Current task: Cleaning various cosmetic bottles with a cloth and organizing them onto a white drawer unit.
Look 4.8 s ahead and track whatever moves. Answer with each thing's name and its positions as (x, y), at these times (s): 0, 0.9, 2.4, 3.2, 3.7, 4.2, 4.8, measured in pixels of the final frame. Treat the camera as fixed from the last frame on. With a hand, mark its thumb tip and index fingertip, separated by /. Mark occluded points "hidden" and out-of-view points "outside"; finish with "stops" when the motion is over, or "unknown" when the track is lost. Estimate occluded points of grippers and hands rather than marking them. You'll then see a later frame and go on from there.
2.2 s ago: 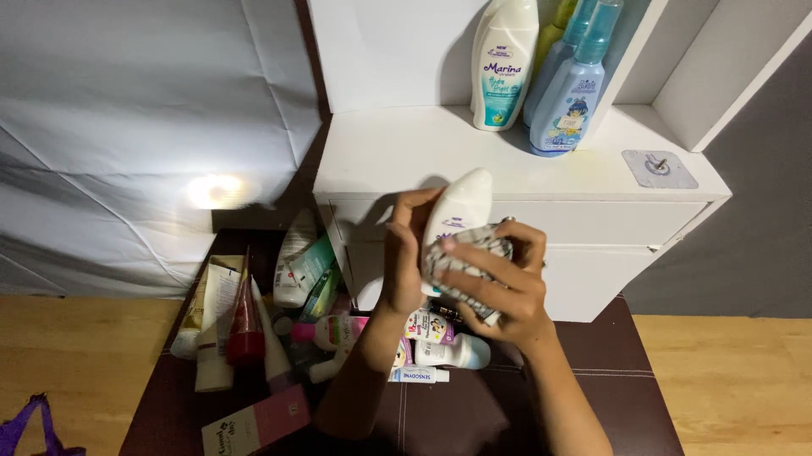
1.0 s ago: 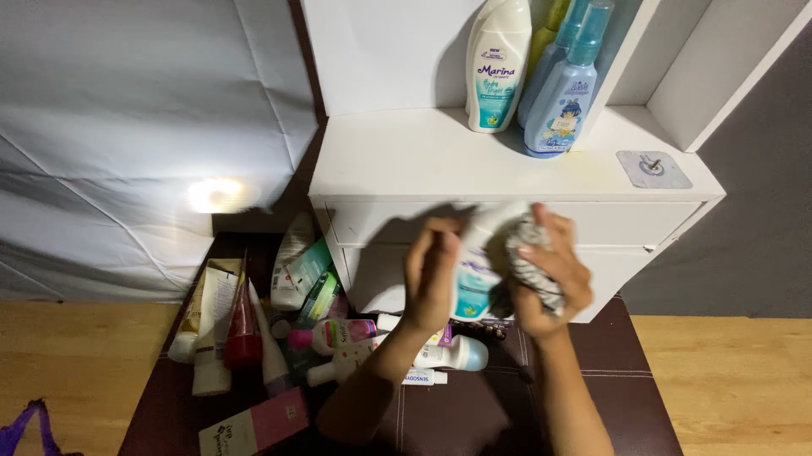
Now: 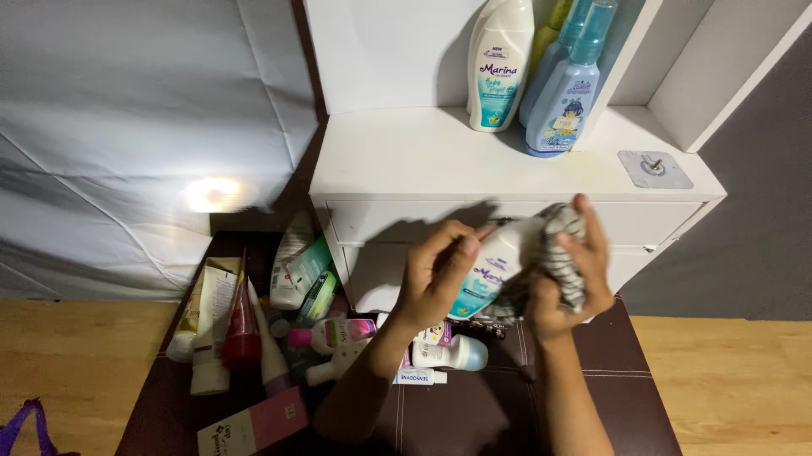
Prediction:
white and teal Marina lotion bottle: (492, 269) (392, 217) (445, 227) (421, 223) (486, 239) (475, 247) (432, 218)
black and white checkered cloth: (553, 258) (440, 271) (460, 275) (450, 269) (498, 260) (521, 260) (448, 271)
left hand: (465, 238)/(475, 243) (352, 229)/(351, 206) (400, 238)/(414, 210) (376, 238)/(396, 206) (428, 246)/(465, 215) (400, 242)/(457, 223) (368, 232)/(392, 198)
right hand: (543, 267)/(554, 232) (435, 305)/(418, 274) (444, 304)/(439, 278) (441, 293)/(431, 264) (475, 276)/(481, 244) (516, 254)/(526, 215) (439, 298)/(430, 266)

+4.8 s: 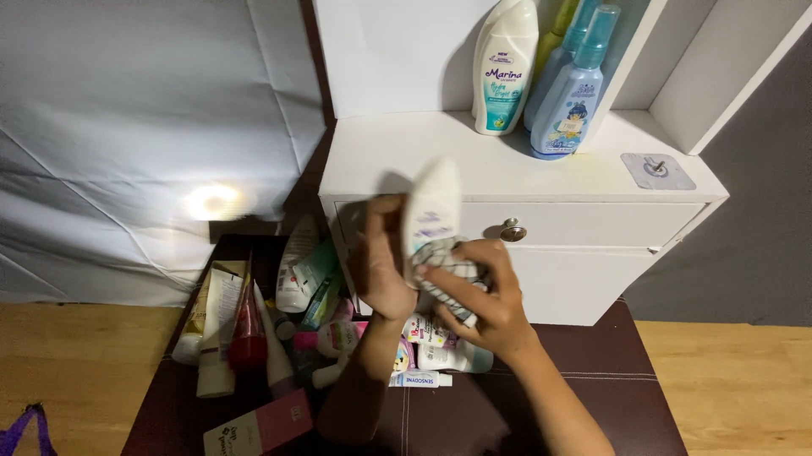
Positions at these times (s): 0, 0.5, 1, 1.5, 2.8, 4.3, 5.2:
white and teal Marina lotion bottle: (431, 224) (490, 270) (392, 225) (473, 242) (450, 228) (451, 237) (469, 212)
black and white checkered cloth: (448, 276) (541, 268) (429, 284) (472, 283) (460, 269) (470, 284) (505, 235)
left hand: (369, 237)/(392, 205) (421, 266)/(476, 245) (341, 245)/(352, 218) (406, 266)/(448, 231) (391, 246)/(426, 217) (380, 247)/(405, 206) (412, 231)/(453, 187)
right hand: (439, 303)/(430, 271) (541, 260)/(553, 223) (418, 313)/(407, 288) (445, 298)/(452, 269) (444, 299)/(437, 269) (453, 318)/(440, 285) (496, 244)/(515, 208)

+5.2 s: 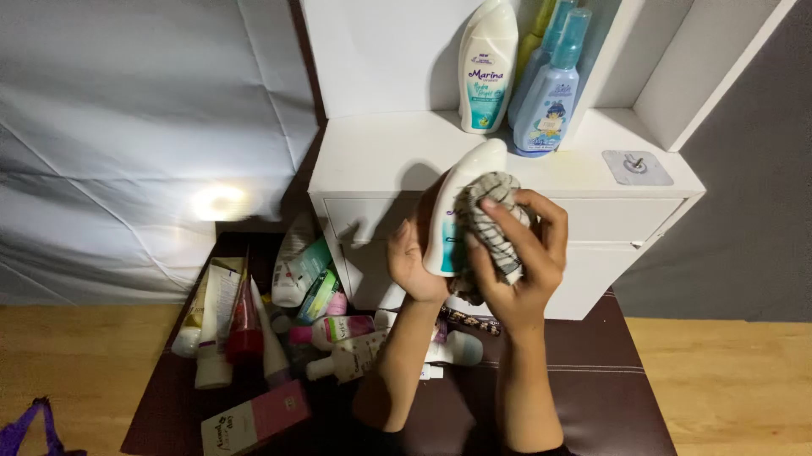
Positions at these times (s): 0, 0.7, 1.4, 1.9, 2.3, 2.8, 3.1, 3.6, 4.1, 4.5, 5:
white and teal Marina lotion bottle: (459, 208) (445, 196) (472, 212) (440, 187) (457, 204) (463, 214) (455, 201) (451, 192) (469, 217) (466, 214) (450, 194)
black and white checkered cloth: (491, 228) (460, 277) (503, 224) (465, 248) (480, 225) (497, 224) (471, 235) (463, 258) (517, 213) (491, 227) (456, 259)
left hand: (404, 226)/(444, 183) (381, 227)/(419, 195) (416, 226)/(472, 170) (381, 207)/(415, 160) (407, 214)/(439, 164) (407, 221)/(467, 172) (393, 216)/(442, 162) (380, 201)/(424, 169) (404, 205)/(469, 170) (408, 216)/(468, 170) (377, 204)/(422, 149)
right hand: (484, 238)/(500, 201) (476, 308)/(428, 278) (517, 237)/(512, 186) (496, 297)/(438, 267) (486, 248)/(469, 204) (490, 230)/(497, 193) (444, 255)/(451, 224) (452, 299)/(428, 272) (500, 204)/(512, 179) (468, 232)/(479, 203) (471, 300)/(427, 269)

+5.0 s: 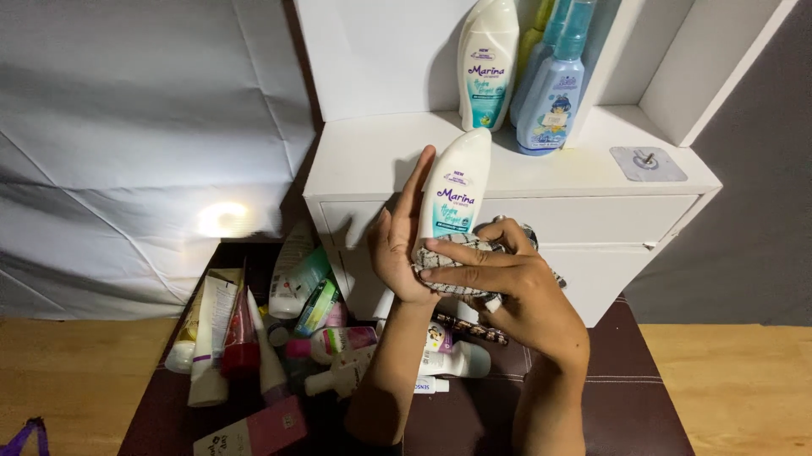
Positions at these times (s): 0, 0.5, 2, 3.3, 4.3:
white and teal Marina lotion bottle: (454, 198) (473, 230) (485, 237) (473, 223) (478, 239)
black and white checkered cloth: (462, 263) (516, 228) (552, 225) (500, 239) (512, 245)
left hand: (381, 208)/(426, 153) (401, 224)/(475, 181) (407, 233)/(485, 196) (414, 247)/(473, 192) (418, 257)/(472, 205)
right hand: (479, 305)/(433, 274) (502, 232)/(504, 199) (533, 218)/(552, 193) (483, 241)/(499, 221) (473, 249)/(492, 235)

